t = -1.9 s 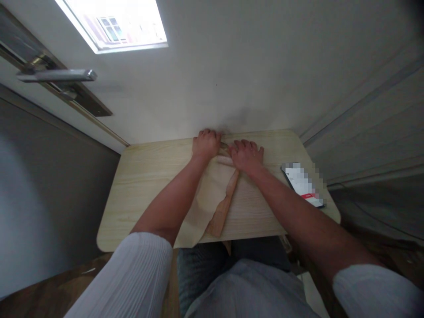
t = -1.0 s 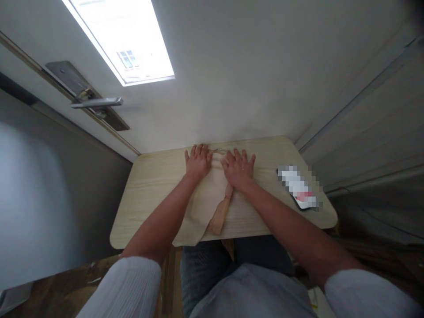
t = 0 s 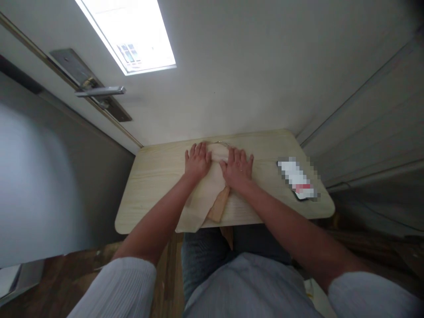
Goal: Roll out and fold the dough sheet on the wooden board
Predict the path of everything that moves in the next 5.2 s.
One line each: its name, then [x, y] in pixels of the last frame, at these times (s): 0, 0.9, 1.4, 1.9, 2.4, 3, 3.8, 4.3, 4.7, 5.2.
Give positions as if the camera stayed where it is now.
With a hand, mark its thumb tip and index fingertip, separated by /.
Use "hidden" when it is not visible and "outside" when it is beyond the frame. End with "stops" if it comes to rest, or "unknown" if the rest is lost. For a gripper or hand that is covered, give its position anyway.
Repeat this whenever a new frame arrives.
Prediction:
wooden rolling pin: [218, 159] [224, 149] [218, 167] [226, 158] [227, 164] [225, 163] [225, 168] [228, 180] [227, 180] [226, 169]
pale thin dough sheet: [207, 184] [211, 184] [211, 182] [199, 177] [203, 176] [207, 173] stops
left hand: [210, 152]/[206, 142] [216, 135]/[215, 138] [210, 167]/[204, 153] [221, 205]/[213, 183] [198, 199]/[200, 181] [201, 182]/[198, 176] [219, 153]/[218, 145] [218, 176]/[217, 163] [218, 177]/[216, 164] [221, 159]/[220, 148]
right hand: [222, 160]/[231, 147] [228, 140]/[232, 139] [221, 175]/[227, 160] [238, 168]/[238, 163] [240, 169]/[239, 164] [234, 161]/[237, 156] [233, 161]/[236, 151] [231, 192]/[238, 172] [231, 193]/[237, 174] [233, 166]/[237, 154]

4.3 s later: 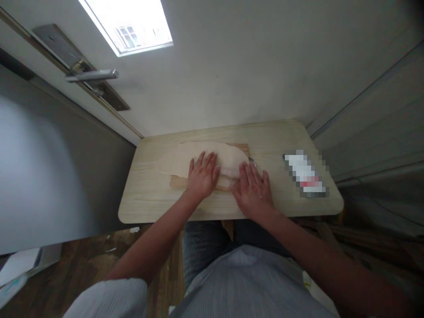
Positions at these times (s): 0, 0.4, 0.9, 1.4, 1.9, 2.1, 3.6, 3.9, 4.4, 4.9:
wooden rolling pin: [229, 173] [229, 173] [228, 162] [232, 185] [225, 186] [228, 180] [207, 153] [208, 155] [210, 159] [210, 163]
left hand: [219, 169]/[218, 155] [219, 170]/[218, 156] [223, 151]/[222, 140] [219, 190]/[217, 172] [205, 190]/[200, 174] [185, 186]/[178, 176] [195, 129]/[195, 132] [198, 135]/[196, 136] [201, 144]/[198, 137] [202, 153]/[201, 144]
right hand: [232, 185]/[240, 165] [233, 186]/[240, 167] [235, 159]/[240, 146] [233, 207]/[237, 184] [239, 192]/[237, 184] [241, 189]/[240, 182] [208, 134]/[216, 133] [209, 138]/[216, 131] [211, 146]/[216, 135] [214, 156]/[219, 145]

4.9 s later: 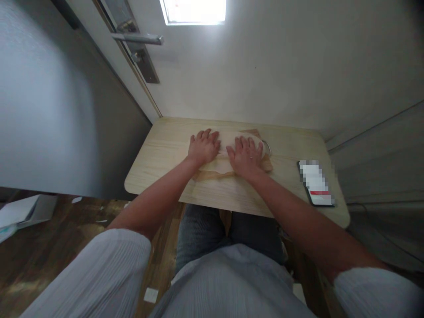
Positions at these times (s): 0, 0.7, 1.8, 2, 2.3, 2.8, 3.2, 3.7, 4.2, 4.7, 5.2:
wooden rolling pin: [224, 154] [226, 167] [222, 151] [223, 146] [223, 143] [222, 147] [223, 152] [223, 162] [226, 175] [226, 174] [270, 136]
left hand: [219, 142]/[218, 134] [219, 163]/[217, 151] [217, 135]/[216, 128] [217, 130]/[216, 129] [218, 121]/[215, 126] [219, 133]/[218, 126] [220, 139]/[217, 128] [219, 152]/[218, 141] [218, 173]/[218, 159] [215, 177]/[214, 163] [185, 167]/[182, 158]
right hand: [230, 148]/[237, 138] [230, 174]/[238, 158] [226, 139]/[234, 131] [225, 129]/[233, 123] [225, 126]/[234, 122] [226, 135]/[233, 126] [226, 143]/[235, 133] [226, 163]/[238, 147] [222, 189]/[237, 169] [232, 179]/[232, 172] [266, 149]/[269, 150]

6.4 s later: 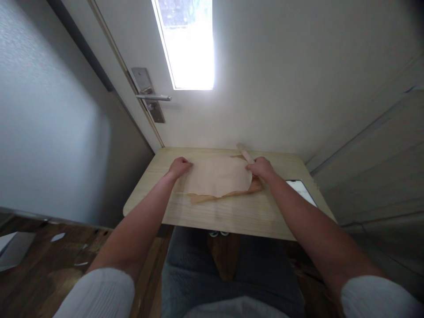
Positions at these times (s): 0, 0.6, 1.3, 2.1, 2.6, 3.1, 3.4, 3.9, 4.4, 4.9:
wooden rolling pin: [249, 159] [250, 158] [250, 155] [269, 146] [275, 157] [284, 148] [274, 154] [274, 158] [242, 167] [227, 164]
pale thin dough sheet: [216, 177] [216, 177] [215, 180] [223, 172] [230, 183] [230, 176] [230, 176] [230, 176] [218, 179] [215, 180]
wooden board with metal handle: [225, 181] [225, 181] [225, 181] [225, 181] [225, 181] [225, 181] [225, 181] [225, 181] [216, 188] [218, 188]
left hand: [191, 165]/[189, 166] [193, 164]/[194, 165] [192, 163]/[193, 163] [199, 148]/[200, 151] [207, 173]/[206, 173] [205, 166]/[203, 169] [205, 171]/[202, 175] [195, 181]/[195, 181] [195, 189]/[194, 189] [212, 158]/[211, 158]
right hand: [247, 168]/[250, 167] [249, 170]/[251, 165] [246, 168]/[248, 169] [257, 153]/[259, 154] [267, 166]/[269, 168] [272, 154]/[273, 154] [269, 162]/[271, 163] [270, 167]/[272, 165] [247, 172]/[249, 171] [236, 169]/[239, 168]

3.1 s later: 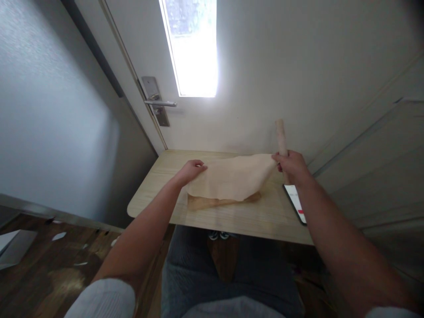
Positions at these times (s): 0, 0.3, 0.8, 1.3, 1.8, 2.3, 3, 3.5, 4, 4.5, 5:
wooden rolling pin: [283, 152] [274, 158] [274, 162] [242, 169] [228, 167] [238, 173] [232, 175] [229, 180] [230, 191] [224, 185] [220, 170]
pale thin dough sheet: [231, 178] [231, 178] [231, 178] [219, 181] [216, 181] [223, 185] [222, 184] stops
left hand: [207, 168]/[205, 171] [207, 173]/[204, 176] [197, 182]/[197, 183] [197, 190]/[196, 190] [214, 160]/[213, 161] [234, 154]/[235, 154] [227, 162]/[230, 154] [221, 168]/[224, 161] [211, 181]/[215, 172] [206, 180]/[209, 178] [217, 155]/[215, 156]
right hand: [272, 158]/[273, 158] [269, 165]/[271, 166] [270, 170]/[272, 169] [248, 175]/[250, 174] [237, 172]/[239, 171] [243, 166]/[245, 161] [233, 173]/[238, 165] [224, 185]/[232, 172] [213, 201]/[221, 185] [236, 193]/[236, 189] [227, 173]/[226, 169]

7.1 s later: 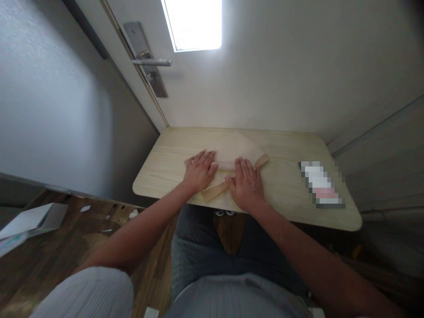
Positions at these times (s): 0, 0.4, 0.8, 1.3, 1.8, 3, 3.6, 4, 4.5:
wooden rolling pin: [227, 167] [225, 175] [224, 178] [224, 166] [223, 166] [222, 196] [229, 148] [235, 153] [234, 156]
pale thin dough sheet: [227, 157] [228, 158] [227, 159] [224, 162] [225, 160] [226, 161] [223, 163] [224, 167] [224, 167]
left hand: [217, 165]/[216, 153] [212, 177]/[213, 165] [210, 186]/[212, 172] [216, 152]/[216, 145] [219, 150]/[216, 143] [217, 182]/[216, 167] [212, 133]/[211, 131] [228, 130]/[225, 129] [229, 133]/[227, 129]
right hand: [228, 177]/[236, 160] [226, 194]/[235, 175] [225, 197]/[231, 179] [233, 159]/[235, 148] [231, 162]/[234, 150] [225, 205]/[224, 190] [245, 157]/[245, 152] [239, 139]/[243, 141] [236, 142]/[238, 137]

